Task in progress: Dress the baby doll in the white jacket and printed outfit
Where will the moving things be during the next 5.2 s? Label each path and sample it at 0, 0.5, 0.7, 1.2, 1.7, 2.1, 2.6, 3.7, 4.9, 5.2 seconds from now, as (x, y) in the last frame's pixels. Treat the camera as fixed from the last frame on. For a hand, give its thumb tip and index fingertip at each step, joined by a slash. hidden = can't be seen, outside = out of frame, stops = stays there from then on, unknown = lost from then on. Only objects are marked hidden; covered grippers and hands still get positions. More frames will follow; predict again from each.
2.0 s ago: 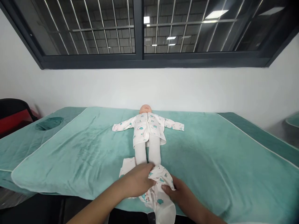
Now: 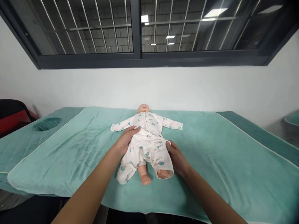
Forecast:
white printed baby pants: (147, 151) (145, 146) (144, 147) (142, 150) (138, 152) (136, 155) (141, 153) (143, 156) (137, 181) (139, 177)
right hand: (167, 142)/(163, 144) (162, 131)/(161, 134) (155, 132)/(155, 128) (145, 125)/(145, 125) (140, 129)/(136, 130) (138, 150)/(132, 144) (138, 144)/(134, 140) (136, 140)/(135, 140) (134, 171)/(137, 163) (133, 169)/(138, 161)

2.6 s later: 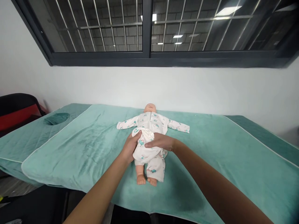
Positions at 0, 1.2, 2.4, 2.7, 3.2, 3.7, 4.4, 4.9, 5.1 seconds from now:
white printed baby pants: (148, 153) (149, 156) (142, 181) (144, 177) (143, 164) (142, 159) (146, 161) stops
left hand: (142, 131)/(145, 128) (144, 143)/(148, 142) (132, 177)/(134, 178) (137, 173)/(136, 166) (132, 157)/(133, 155) (133, 134)/(133, 138) (143, 132)/(142, 133) (125, 135)/(125, 135) (136, 143)/(137, 143)
right hand: (146, 144)/(141, 140) (143, 140)/(142, 140) (140, 170)/(143, 162) (140, 168)/(144, 160) (141, 164)/(137, 154) (143, 149)/(142, 143) (156, 128)/(157, 129) (181, 140)/(181, 137) (158, 143)/(157, 143)

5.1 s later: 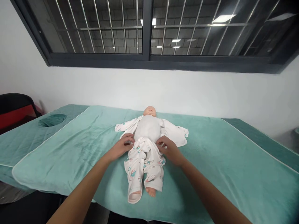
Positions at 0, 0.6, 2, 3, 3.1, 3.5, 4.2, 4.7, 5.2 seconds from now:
white printed baby pants: (144, 163) (144, 162) (148, 154) stops
left hand: (135, 146)/(136, 146) (136, 136)/(133, 138) (140, 125)/(138, 120) (138, 134)/(136, 132) (138, 133)/(135, 132) (139, 129)/(135, 128) stops
right hand: (157, 146)/(156, 146) (156, 145)/(157, 146) (158, 122)/(160, 125) (161, 132)/(160, 131) (160, 132)/(162, 132) (159, 131)/(163, 131) (160, 129)/(162, 128) (161, 125)/(161, 128) (156, 123)/(157, 125)

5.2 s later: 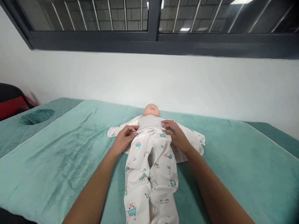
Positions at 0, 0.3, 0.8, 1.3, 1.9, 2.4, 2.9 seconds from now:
white printed baby pants: (151, 173) (151, 172) (153, 166) stops
left hand: (139, 134)/(136, 135) (139, 135)/(136, 134) (139, 122)/(137, 124) (139, 123)/(140, 124) (137, 126)/(139, 128) (141, 140)/(144, 137) (144, 131)/(144, 131)
right hand: (164, 129)/(164, 131) (150, 131)/(154, 131) (152, 116)/(157, 119) (161, 121)/(162, 122) (164, 124)/(164, 125) (168, 133)/(166, 134) (168, 130)/(168, 132)

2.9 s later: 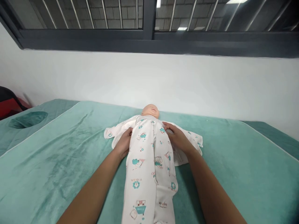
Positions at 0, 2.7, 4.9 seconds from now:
white printed baby pants: (150, 169) (152, 168) (153, 187)
left hand: (140, 134)/(140, 133) (144, 136)/(144, 136) outside

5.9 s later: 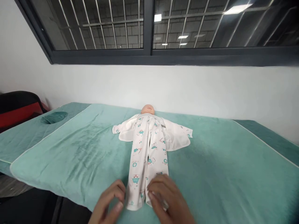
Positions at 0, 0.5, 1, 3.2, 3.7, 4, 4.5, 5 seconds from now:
white printed baby pants: (148, 159) (148, 159) (148, 152) (150, 151) (147, 151) (145, 152) (148, 158) (148, 158)
left hand: (123, 198)/(122, 209) (140, 122)/(141, 118) (136, 122)/(138, 121) (142, 142)/(142, 140) unknown
right hand: (151, 192)/(148, 198) (147, 121)/(145, 119) (147, 117)/(149, 117) (153, 142)/(152, 135) (151, 148)/(151, 133) (152, 146)/(148, 140) (160, 160)/(154, 161) (182, 136)/(184, 137)

